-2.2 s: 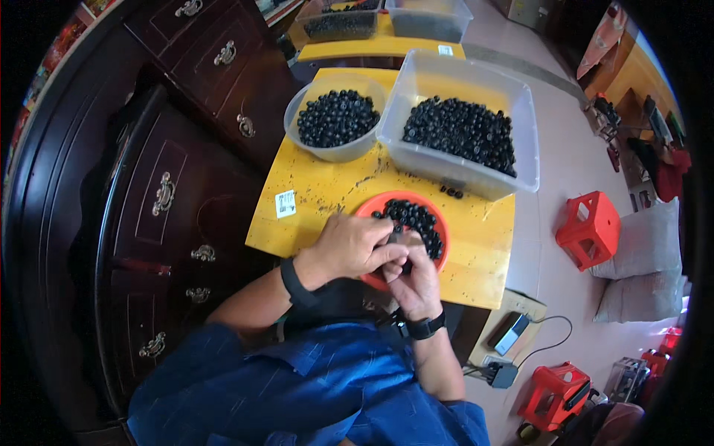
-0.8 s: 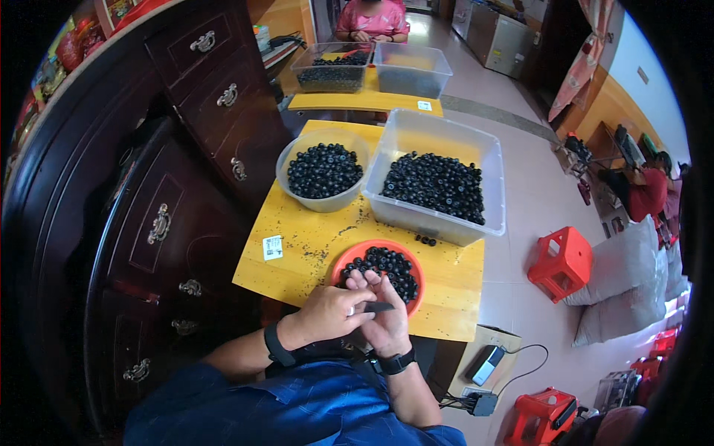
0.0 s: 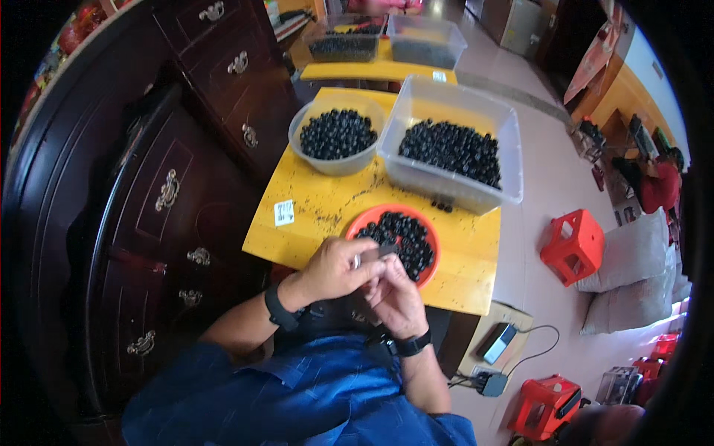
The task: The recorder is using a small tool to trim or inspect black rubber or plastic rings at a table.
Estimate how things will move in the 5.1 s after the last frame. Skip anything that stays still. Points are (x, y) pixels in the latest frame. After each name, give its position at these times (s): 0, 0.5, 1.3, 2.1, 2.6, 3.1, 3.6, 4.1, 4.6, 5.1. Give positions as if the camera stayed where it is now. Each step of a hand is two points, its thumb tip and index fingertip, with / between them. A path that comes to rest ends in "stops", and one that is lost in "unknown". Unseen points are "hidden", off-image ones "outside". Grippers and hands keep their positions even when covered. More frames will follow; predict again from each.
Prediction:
small metal trimming knife: (376, 254) (372, 253) (382, 252) (378, 244) (339, 177) (365, 229) (376, 236) (350, 229) stops
left hand: (380, 264)/(378, 258) (381, 270)/(361, 259) (388, 265)/(364, 257) (374, 256)/(370, 246) (347, 189)/(333, 184) (361, 244)/(354, 236) (371, 244)/(367, 240) (351, 243)/(342, 240) stops
right hand: (391, 262)/(385, 258) (398, 257)/(390, 249) (400, 258)/(394, 250) (397, 266)/(390, 259) (380, 268)/(390, 246) (363, 264)/(382, 232) (361, 263)/(381, 232) (360, 260)/(376, 238) (369, 255)/(379, 242) (384, 244)/(383, 238)

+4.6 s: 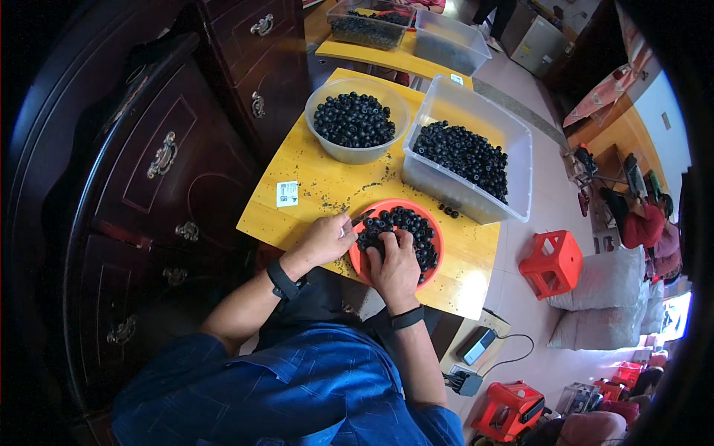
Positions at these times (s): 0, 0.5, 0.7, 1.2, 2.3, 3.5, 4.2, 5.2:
small metal trimming knife: (356, 222) (355, 224) (354, 224) (350, 233) (348, 233) (395, 245) (393, 240) (404, 242)
handful of black rubber rings: hidden (395, 240) (396, 240) (401, 241) (434, 264) (405, 274) (406, 290) (413, 282)
black rubber ring: hidden hidden hidden hidden (438, 240) hidden hidden (406, 251)
left hand: (354, 235)/(346, 230) (354, 238)/(344, 234) (353, 238)/(344, 234) (353, 246)/(342, 242) (350, 248)/(340, 244) (398, 257)/(405, 243) (402, 257)/(412, 250) (407, 258)/(389, 247)
right hand: (373, 249)/(385, 237) (391, 240)/(392, 234) (395, 241)/(395, 232) (401, 239)/(400, 228) (451, 237)/(444, 230) (416, 247)/(405, 243) (412, 254)/(398, 246) (417, 247)/(412, 247)

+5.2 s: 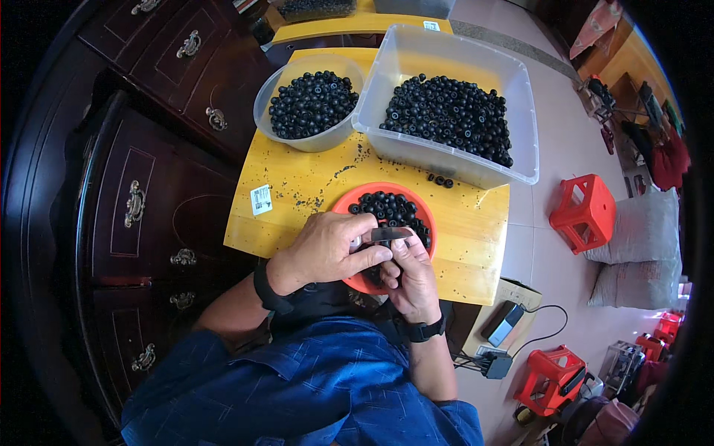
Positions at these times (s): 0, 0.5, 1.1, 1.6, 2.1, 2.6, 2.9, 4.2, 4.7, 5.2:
small metal trimming knife: (380, 234) (385, 233) (387, 230) (379, 236) (302, 165) (384, 271) (373, 259) (370, 249) (374, 237) (374, 239)
handful of black rubber rings: (399, 279) (401, 278) (401, 274) (396, 276) (399, 251) (390, 249) (388, 268) hidden (394, 272) hidden
left hand: (385, 253)/(364, 242) (391, 252)/(369, 237) (393, 246)/(370, 235) (384, 247)/(379, 231) (332, 174)/(322, 147) (381, 279)/(381, 263) (376, 271)/(371, 251) (375, 253)/(370, 242) (385, 259)/(361, 244) (384, 262)/(355, 246)
right hand: (399, 237)/(394, 237) (399, 238)/(394, 235) (402, 235)/(397, 231) (397, 239)/(394, 233) (416, 221)/(402, 222) (402, 227)/(393, 225) (399, 232)/(386, 232) (394, 242)/(384, 236) (402, 237)/(389, 232) (394, 238)/(384, 238)

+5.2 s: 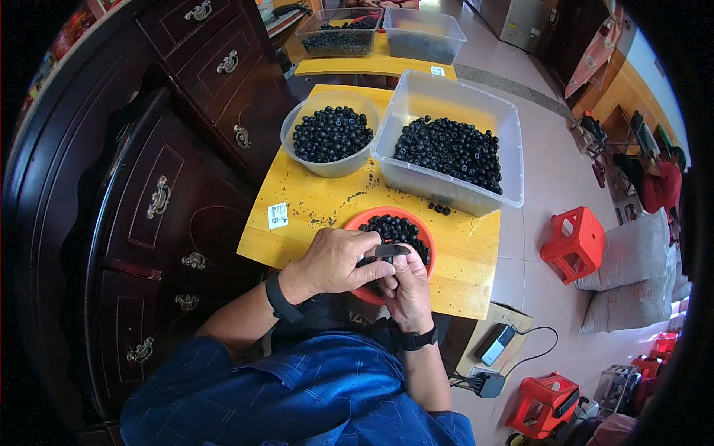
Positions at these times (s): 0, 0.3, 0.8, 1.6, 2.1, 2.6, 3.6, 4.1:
small metal trimming knife: (383, 251) (385, 258) (382, 254) (383, 263) (378, 252) (369, 242) (377, 255) (371, 245)
left hand: (391, 270)/(366, 256) (391, 272)/(364, 262) (382, 262)/(386, 247) (382, 268)/(389, 250) (377, 260)/(373, 247) (383, 264)/(384, 260) (384, 270)/(361, 258) (376, 258)/(359, 254)
right hand: (400, 251)/(391, 252) (400, 254)/(392, 252) (400, 252)/(391, 251) (400, 250)/(377, 237) (399, 255)/(387, 243) (390, 259)/(386, 259) (393, 256)/(390, 254) (402, 251)/(392, 245)

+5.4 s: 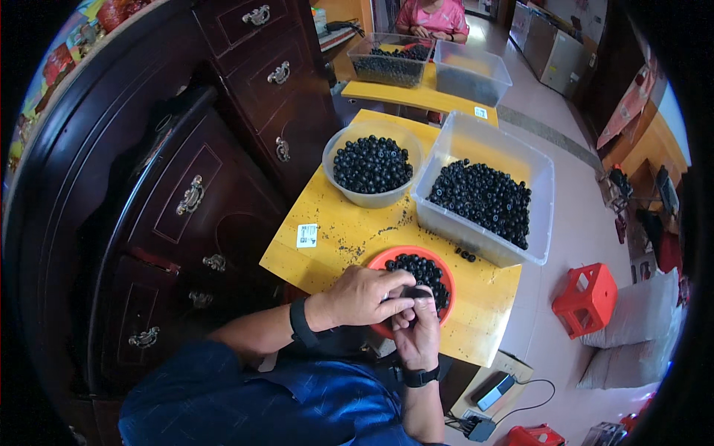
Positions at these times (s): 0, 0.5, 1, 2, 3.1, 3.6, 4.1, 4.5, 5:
small metal trimming knife: (406, 292) (387, 137) (386, 159) (404, 310) (376, 298) (382, 315) (380, 321) (381, 304) (386, 309)
handful of black rubber rings: (411, 323) (412, 312) (416, 313) (398, 324) (389, 335) hidden hidden hidden hidden
left hand: (409, 299)/(407, 286) (389, 151)/(375, 145) (376, 174)/(371, 168) (396, 318)/(397, 307) (382, 314)/(374, 304) (385, 324)/(397, 305) (381, 320)/(389, 310) (383, 329)/(373, 304) (389, 334)/(371, 309)
right hand: (421, 295)/(418, 292) (427, 289)/(418, 281) (428, 293)/(421, 290) (415, 297)/(393, 283) (399, 308)/(389, 304) stops

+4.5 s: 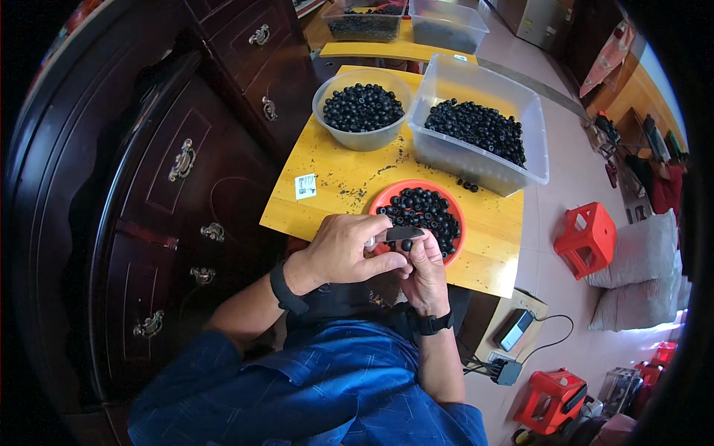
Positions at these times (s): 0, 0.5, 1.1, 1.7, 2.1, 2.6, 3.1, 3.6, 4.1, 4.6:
small metal trimming knife: (394, 234) (400, 240) (401, 240) (403, 247) (394, 234) (371, 158) (412, 256) (399, 229) (398, 223) (401, 231)
black rubber ring: hidden hidden hidden hidden hidden (412, 268) (413, 254) (414, 239) (412, 240) (410, 242)
left hand: (401, 260)/(385, 236) (407, 265)/(384, 243) (408, 260)/(381, 243) (407, 260)/(380, 245) (404, 252)/(393, 239) (379, 175)/(369, 163) (408, 265)/(414, 250) (410, 247)/(409, 240) (409, 242)/(413, 241) (404, 252)/(396, 231)
right hand: (421, 241)/(411, 236) (416, 242)/(405, 238) (414, 243)/(406, 241) (414, 243)/(407, 240) (419, 240)/(409, 236) (426, 238)/(410, 235) (449, 226)/(411, 215) (431, 235)/(413, 226) (422, 241)/(415, 232) (425, 239)/(417, 234)

